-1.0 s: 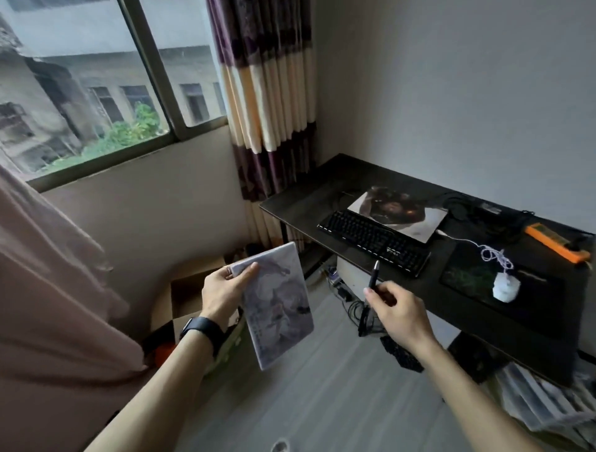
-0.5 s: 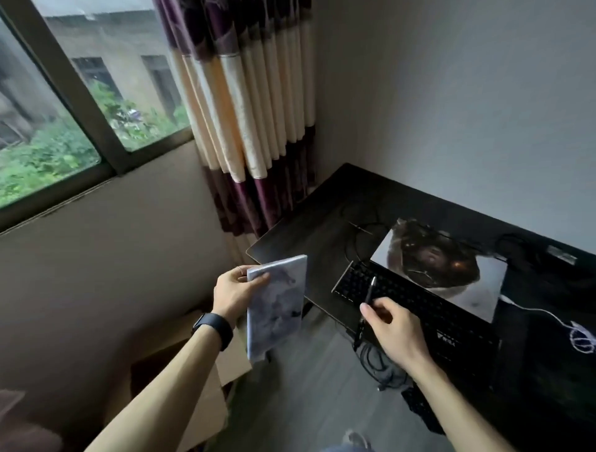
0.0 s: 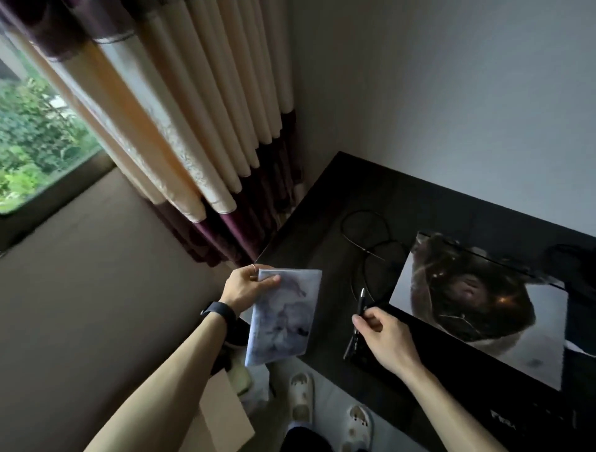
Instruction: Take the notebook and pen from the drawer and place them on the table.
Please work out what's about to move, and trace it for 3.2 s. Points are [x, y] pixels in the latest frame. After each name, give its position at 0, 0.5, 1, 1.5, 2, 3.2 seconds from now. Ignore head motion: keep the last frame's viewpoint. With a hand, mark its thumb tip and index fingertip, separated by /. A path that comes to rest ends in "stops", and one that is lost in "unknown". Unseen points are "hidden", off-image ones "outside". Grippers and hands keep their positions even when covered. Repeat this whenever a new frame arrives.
notebook with pale purple illustrated cover: [284, 315] [294, 285] [298, 289] stops
black pen: [356, 323] [330, 296] [329, 303] [332, 308] [332, 309] [344, 317]
left hand: [281, 279]/[276, 275] [292, 256]/[288, 245] [292, 287]/[295, 261] [294, 287]/[297, 261] [293, 287]/[298, 260] [407, 375]/[410, 340]
right hand: [354, 319]/[362, 329] [330, 292]/[334, 300] [328, 298]/[335, 308] [330, 302]/[343, 309] [330, 302]/[342, 307] [475, 430]/[495, 402]

